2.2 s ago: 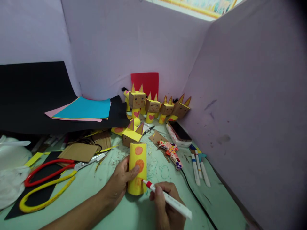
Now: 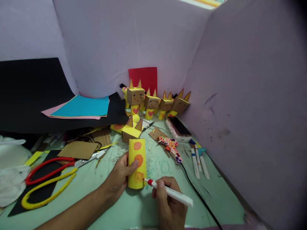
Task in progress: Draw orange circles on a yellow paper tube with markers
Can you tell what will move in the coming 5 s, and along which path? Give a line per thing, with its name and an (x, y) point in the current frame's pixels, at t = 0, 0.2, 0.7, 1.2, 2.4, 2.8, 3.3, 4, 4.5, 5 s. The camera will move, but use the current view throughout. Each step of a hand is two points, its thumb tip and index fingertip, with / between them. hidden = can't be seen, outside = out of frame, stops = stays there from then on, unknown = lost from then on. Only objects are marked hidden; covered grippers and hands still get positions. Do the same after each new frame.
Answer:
right hand: (161, 181)/(155, 189) (160, 181)/(154, 190) (157, 183)/(152, 191) (156, 184)/(151, 192) (158, 183)/(152, 191) (158, 183)/(153, 192) (158, 183)/(152, 192) (155, 186)/(150, 195) (158, 183)/(153, 192) (155, 184)/(150, 188)

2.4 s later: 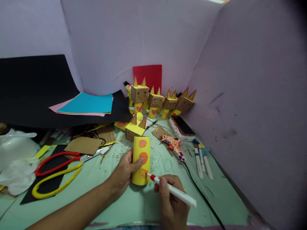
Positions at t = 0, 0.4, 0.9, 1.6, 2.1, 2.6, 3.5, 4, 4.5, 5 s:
white marker with red band: (172, 189) (170, 190) (170, 190) (168, 191) (171, 191) (169, 189) (171, 191) (169, 197) (167, 196) (166, 198)
right hand: (162, 180)/(156, 187) (161, 180)/(156, 188) (161, 180)/(156, 188) (158, 183)/(154, 191) (161, 180)/(156, 189) (158, 181)/(153, 184) (160, 184)/(157, 183) (161, 190)/(155, 186) (154, 189)/(151, 185) (155, 189)/(151, 188)

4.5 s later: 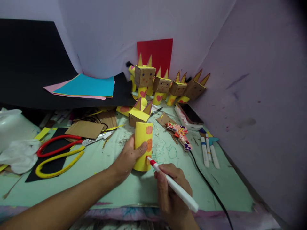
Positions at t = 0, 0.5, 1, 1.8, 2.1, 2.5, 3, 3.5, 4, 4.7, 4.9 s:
white marker with red band: (173, 183) (172, 185) (171, 181) (174, 180) (174, 178) (173, 177) (174, 179) (171, 183) (176, 185) (172, 182) (180, 183)
right hand: (159, 176)/(156, 171) (160, 176)/(156, 175) (160, 174)/(155, 171) (163, 174)/(160, 171) (164, 171)/(160, 172) (163, 172)/(159, 172) (164, 171)/(160, 173) (162, 176)/(157, 175) (166, 176)/(161, 178) (163, 175)/(158, 175) (168, 173)/(163, 175)

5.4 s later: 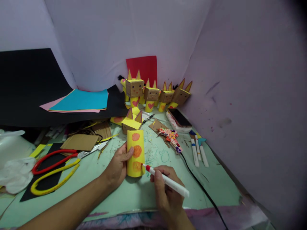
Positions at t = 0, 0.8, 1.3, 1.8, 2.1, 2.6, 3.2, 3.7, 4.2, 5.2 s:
white marker with red band: (166, 180) (162, 181) (163, 182) (163, 184) (176, 175) (172, 178) (163, 184) (163, 189) (163, 191) (160, 188)
right hand: (157, 174)/(153, 175) (154, 176)/(150, 178) (154, 176)/(149, 177) (153, 178)/(149, 181) (170, 168)/(163, 171) (166, 170)/(159, 174) (154, 178)/(149, 180) (153, 181)/(148, 183) stops

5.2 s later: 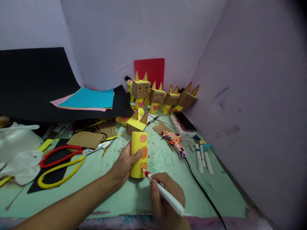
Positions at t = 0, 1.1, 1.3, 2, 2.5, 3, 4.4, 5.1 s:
yellow paper tube with orange circles: (139, 155) (140, 155) (140, 155) (140, 155) (140, 155) (140, 154) (139, 157) (148, 154)
white marker with red band: (164, 192) (172, 186) (169, 184) (166, 188) (166, 186) (165, 190) (166, 128) (168, 131)
left hand: (146, 150)/(143, 144) (145, 149)/(144, 144) (145, 149)/(144, 144) (145, 149)/(144, 144) (146, 150)/(144, 144) (145, 149)/(144, 143) (138, 153)/(142, 141) (146, 150)/(154, 148)
right hand: (155, 183)/(151, 184) (166, 181)/(161, 180) (163, 180)/(159, 179) (158, 183)/(154, 184) (158, 183)/(154, 183) (157, 184)/(153, 185) (157, 130)/(164, 118) (160, 133)/(166, 120)

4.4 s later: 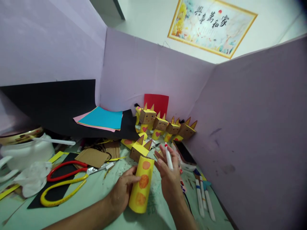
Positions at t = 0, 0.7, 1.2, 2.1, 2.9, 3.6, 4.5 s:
yellow paper tube with orange circles: (142, 184) (151, 182) (152, 184) (146, 175) stops
white marker with red band: (169, 158) (171, 161) (171, 161) (188, 201) (173, 212) (172, 211) (174, 208)
left hand: (142, 179)/(147, 168) (149, 177)/(157, 177) (148, 176)/(155, 183) (143, 171)/(148, 174) (145, 175)/(149, 172) stops
right hand: (161, 159)/(167, 148) (164, 162)/(169, 150) (165, 163)/(170, 150) (190, 196)/(179, 190) (164, 205)/(161, 200) (162, 204)/(159, 201) (164, 202)/(160, 199)

